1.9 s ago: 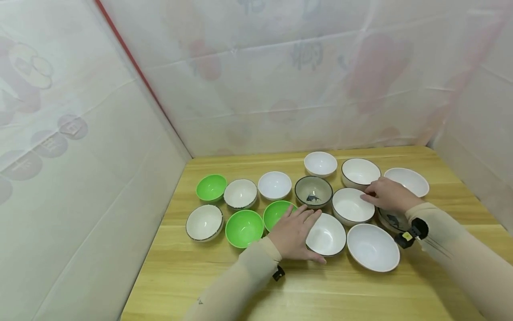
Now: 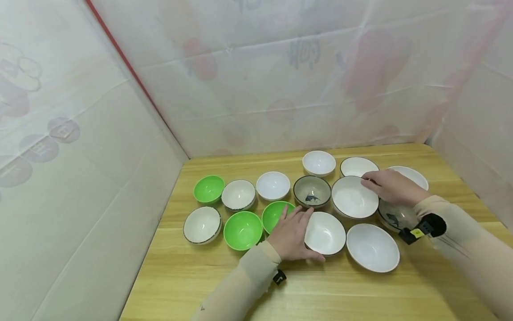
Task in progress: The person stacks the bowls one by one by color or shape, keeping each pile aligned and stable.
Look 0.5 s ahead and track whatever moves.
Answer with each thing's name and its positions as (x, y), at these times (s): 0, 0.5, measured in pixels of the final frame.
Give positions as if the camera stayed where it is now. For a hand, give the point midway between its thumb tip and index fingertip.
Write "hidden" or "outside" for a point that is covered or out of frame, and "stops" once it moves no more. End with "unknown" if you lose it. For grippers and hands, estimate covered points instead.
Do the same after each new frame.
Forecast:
white bowl with black rim: (354, 198) (342, 202)
right hand: (367, 183) (356, 190)

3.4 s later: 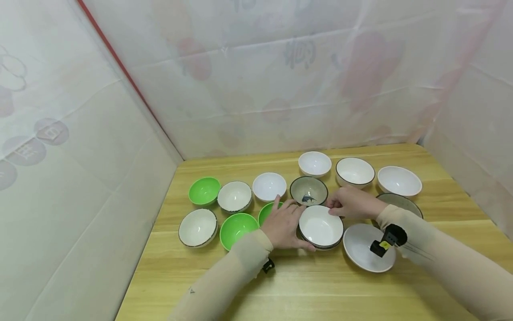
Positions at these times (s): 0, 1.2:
right hand: (335, 215) (358, 166)

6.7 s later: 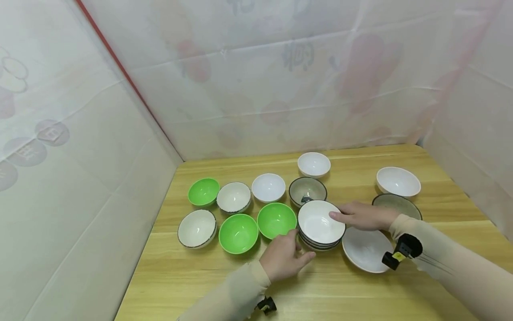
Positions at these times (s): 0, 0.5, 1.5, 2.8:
white bowl with black rim: (321, 242) (329, 236) (349, 210) (351, 193)
white bowl with black rim: (321, 248) (329, 242) (348, 217) (349, 201)
white bowl with black rim: (321, 223) (330, 217) (351, 194) (352, 178)
left hand: (313, 247) (325, 238) (349, 215) (352, 203)
right hand: (335, 213) (346, 207) (364, 180) (366, 170)

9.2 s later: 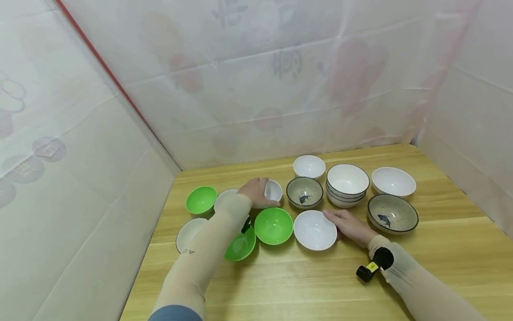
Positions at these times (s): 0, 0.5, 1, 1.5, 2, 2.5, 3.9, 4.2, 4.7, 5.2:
plain white bowl: (315, 230) (314, 230) (315, 230) (315, 230) (316, 231) (320, 236) (326, 245) stops
plain white bowl: (268, 193) (268, 193) (268, 187) (285, 191) (299, 202) (310, 216) (318, 227) stops
left hand: (277, 192) (276, 191) (276, 183) (294, 189) (309, 200) (319, 215) (327, 228) (330, 229) stops
right hand: (328, 218) (327, 218) (327, 218) (328, 217) (328, 217) (328, 218) (328, 232) stops

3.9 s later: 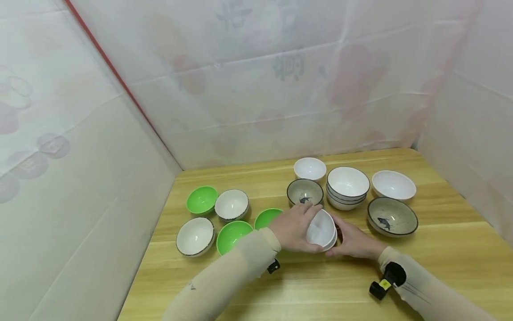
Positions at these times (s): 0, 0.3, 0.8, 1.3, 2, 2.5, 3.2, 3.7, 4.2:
left hand: (328, 229) (330, 230) (332, 231) (333, 232) (321, 220) (311, 254) (322, 237) (325, 234) (324, 232)
right hand: (328, 234) (329, 235) (329, 234) (329, 234) (332, 229) (333, 217) (343, 215) stops

